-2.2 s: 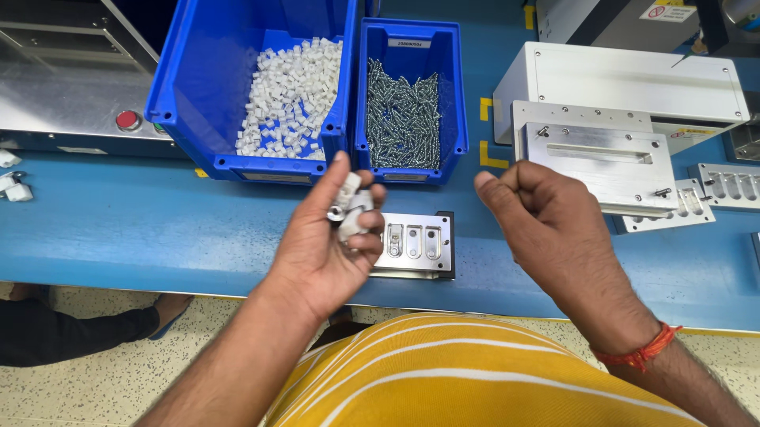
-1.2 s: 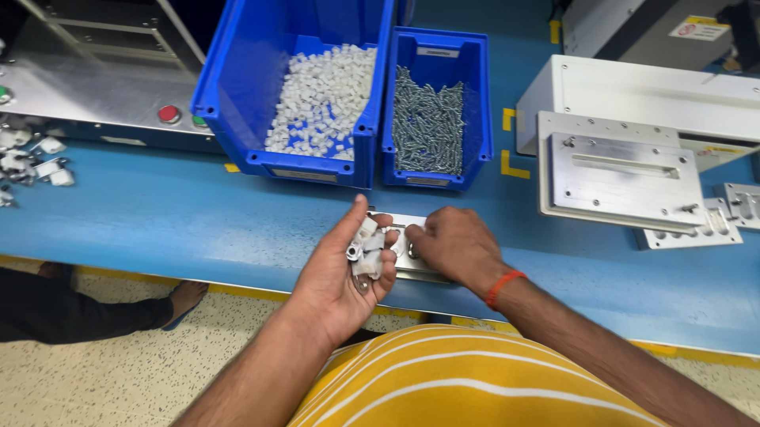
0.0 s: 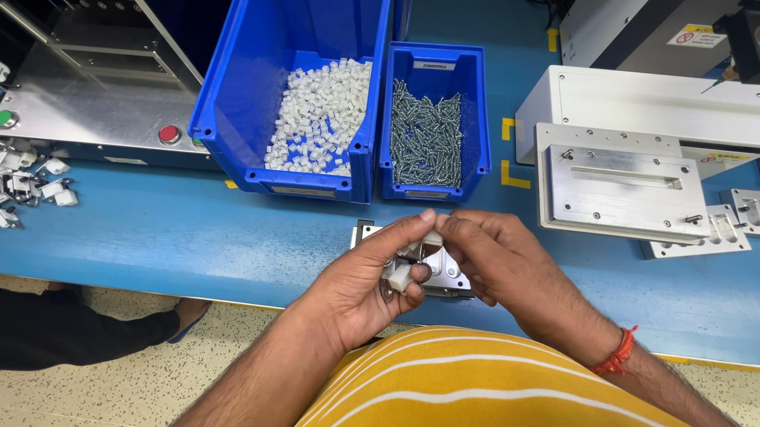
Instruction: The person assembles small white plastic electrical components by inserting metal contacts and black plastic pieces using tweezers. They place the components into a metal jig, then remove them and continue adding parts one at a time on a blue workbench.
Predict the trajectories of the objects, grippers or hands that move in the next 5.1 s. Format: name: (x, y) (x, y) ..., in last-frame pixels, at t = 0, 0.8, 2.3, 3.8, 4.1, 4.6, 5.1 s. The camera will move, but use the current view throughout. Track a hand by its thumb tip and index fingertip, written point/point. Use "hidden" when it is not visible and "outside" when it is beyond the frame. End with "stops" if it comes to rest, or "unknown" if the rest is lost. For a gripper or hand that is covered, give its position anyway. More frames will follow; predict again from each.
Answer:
handful of white plastic components: (406, 266) (412, 262) (103, 216) (103, 216) (103, 216) (103, 216) hidden
five-slot metal jig plate: (437, 266) (437, 266) (437, 266) (393, 259) (395, 279) (460, 333) outside
left hand: (424, 214)/(429, 229) (434, 214)/(436, 230) (87, 155)/(76, 160) (375, 295)/(373, 224) (384, 323)/(385, 236) (423, 324)/(436, 295) outside
right hand: (449, 216)/(460, 264) (459, 219)/(461, 256) (450, 249)/(457, 272) (435, 295)/(441, 256) (440, 319)/(452, 278) (509, 375)/(522, 337) outside

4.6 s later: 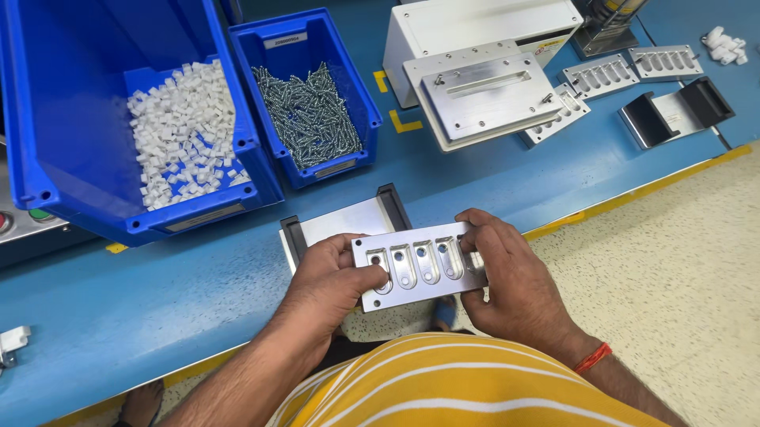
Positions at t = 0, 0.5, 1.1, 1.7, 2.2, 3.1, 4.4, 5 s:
five-slot metal jig plate: (419, 266) (648, 294) outside outside outside outside outside outside
left hand: (384, 278)/(384, 248) (592, 280)/(581, 269) outside outside outside outside outside outside
right hand: (473, 283)/(469, 246) (664, 320)/(668, 283) outside outside outside outside outside outside

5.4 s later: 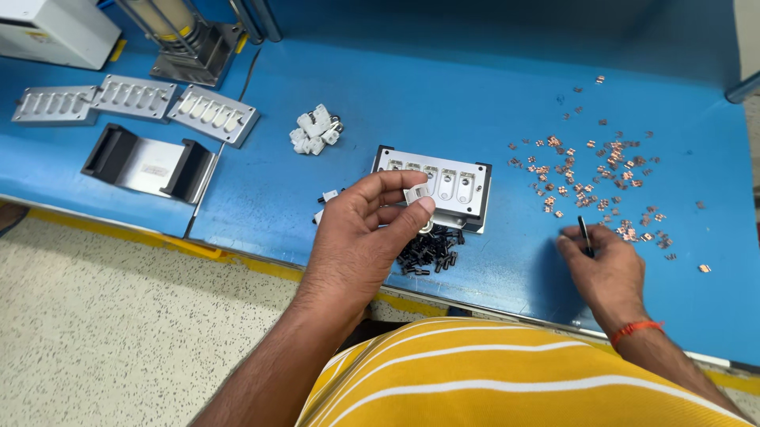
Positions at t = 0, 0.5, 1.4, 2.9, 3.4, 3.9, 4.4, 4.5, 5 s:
black tweezers: (585, 237) (575, 222) (556, 258) (542, 219) (546, 226) (543, 227) (525, 217) (529, 214) (516, 236)
white plastic switch housing: (418, 197) (363, 225) hidden (370, 219) (370, 219) (369, 224) (392, 217) (410, 206) (418, 194)
small black plastic plunger: hidden hidden (405, 230) (475, 211) (477, 204) (485, 211) (461, 202) (455, 200) (437, 189)
small copper contact: hidden (550, 215) (515, 257) (483, 205) (480, 198) (491, 203) (464, 196) (459, 194) hidden
left hand: (430, 204)/(424, 184) (374, 233)/(368, 217) (393, 242)/(400, 231) (462, 213)/(471, 220) (468, 206)/(471, 218) (381, 240)/(367, 213) (404, 232)/(393, 220) (422, 224)/(415, 208) (443, 219)/(437, 188)
right hand: (564, 245)/(568, 238) (548, 225)/(557, 222) (516, 266)/(516, 260) (494, 219)/(490, 204) (485, 225)/(489, 198) (496, 217)/(498, 203) (469, 213)/(471, 195) (467, 211)/(470, 193) (453, 212)/(450, 193)

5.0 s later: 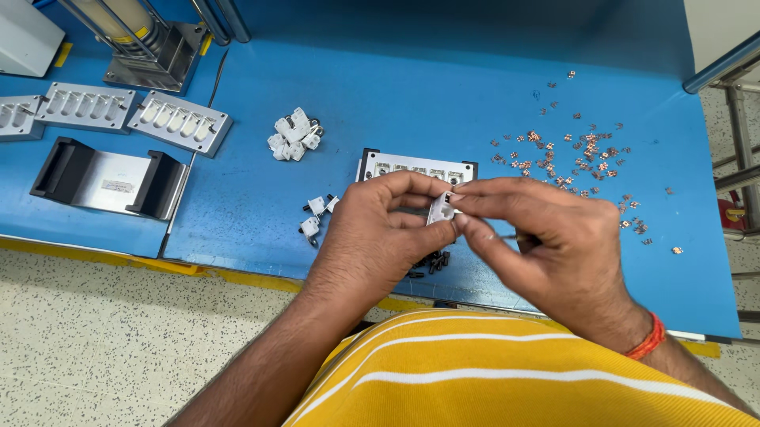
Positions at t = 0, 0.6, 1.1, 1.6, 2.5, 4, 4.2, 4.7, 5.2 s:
black tweezers: (520, 237) (585, 135) (538, 164) (545, 156) (580, 255) (540, 186) (516, 184) (501, 197) (505, 217)
white plastic switch housing: (442, 209) (437, 210) (433, 210) (415, 217) hidden hidden hidden hidden hidden
small black plastic plunger: hidden hidden hidden hidden hidden (459, 184) (460, 184) (446, 192) (452, 201)
small copper contact: hidden hidden hidden hidden hidden (487, 182) (470, 182) (456, 194) (456, 203)
left hand: (459, 229)/(447, 197) (454, 234)/(441, 200) (454, 233)/(440, 199) (424, 239)/(408, 218) (388, 230)/(389, 219) (449, 179)/(458, 186) (442, 175)/(457, 184) (431, 178)/(446, 192) (440, 191)/(456, 208)
right hand: (470, 221)/(465, 203) (582, 129)/(581, 115) (517, 164)/(530, 151) (530, 156)/(539, 139) (582, 228)/(566, 226) (489, 200)/(495, 184) (471, 199)/(482, 178) (455, 207)/(469, 187) (459, 218)/(463, 194)

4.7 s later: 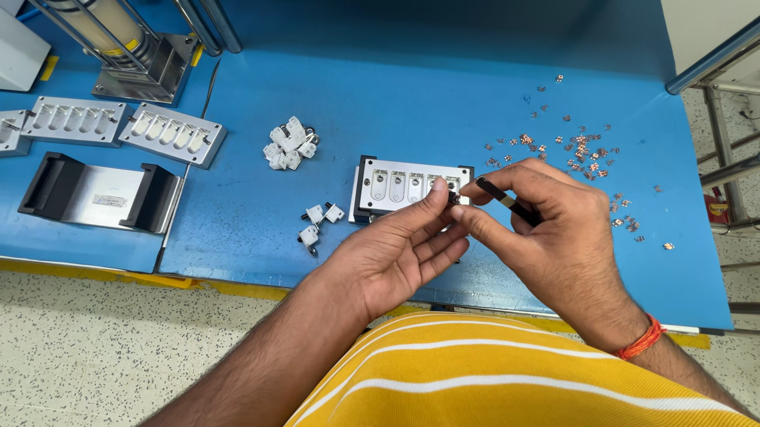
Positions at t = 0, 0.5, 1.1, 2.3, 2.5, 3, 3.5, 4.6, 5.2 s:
black tweezers: (509, 202) (514, 221) (533, 222) (529, 197) (531, 203) (519, 221) (549, 110) (647, 81) (651, 104)
white plastic switch housing: hidden hidden (275, 163) (454, 196) (463, 208) (451, 224) (453, 182) (470, 179) (455, 183)
small black plastic plunger: (454, 198) (461, 207) (480, 218) (472, 181) (479, 188) (456, 214) (454, 170) (477, 166) hidden
small copper contact: (463, 200) (464, 209) (490, 213) hidden hidden hidden hidden hidden hidden
left hand: (439, 185)/(451, 198) (449, 197)/(463, 213) (295, 170)/(265, 154) (439, 200)/(466, 169) (444, 209)/(477, 181) (475, 243)/(481, 202) (478, 199)/(471, 177) (494, 203)/(493, 162) (465, 215)/(463, 182)
right hand: (464, 213)/(477, 193) (468, 224)/(471, 200) (492, 228)/(493, 218) (488, 194)/(498, 171) (491, 205)/(498, 174) (481, 238)/(485, 206) (534, 141)/(527, 117) (594, 96)/(625, 60) (561, 138)/(616, 98)

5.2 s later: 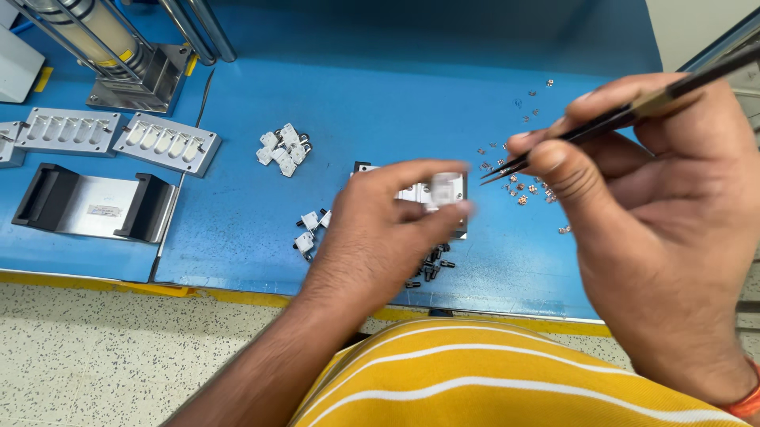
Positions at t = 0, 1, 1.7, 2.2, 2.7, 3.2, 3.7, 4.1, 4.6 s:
black tweezers: (623, 115) (558, 247) (543, 184) (510, 179) (523, 162) (530, 162) (523, 173) (550, 141) (538, 199)
white plastic switch housing: (444, 190) hidden (341, 236) stops
small black plastic plunger: hidden hidden hidden hidden hidden (435, 159) (459, 162) (451, 153) (466, 185)
small copper contact: hidden hidden hidden hidden (466, 184) (459, 150) (465, 157) (459, 150) (471, 186)
left hand: (454, 222)/(452, 189) (375, 256)/(362, 230) (438, 274)/(452, 264) (486, 223)/(485, 213) (422, 190)/(428, 178) (436, 175)/(433, 142) (452, 182)/(451, 152) (447, 171)/(438, 157) (447, 188)/(454, 186)
right hand: (540, 148)/(591, 109) (553, 248)/(541, 247) (526, 200)/(529, 188) (509, 192)/(516, 184) (488, 183)/(474, 180) (490, 145)/(473, 154) (492, 153)/(484, 166) (476, 161)/(462, 145) (475, 197)/(482, 169)

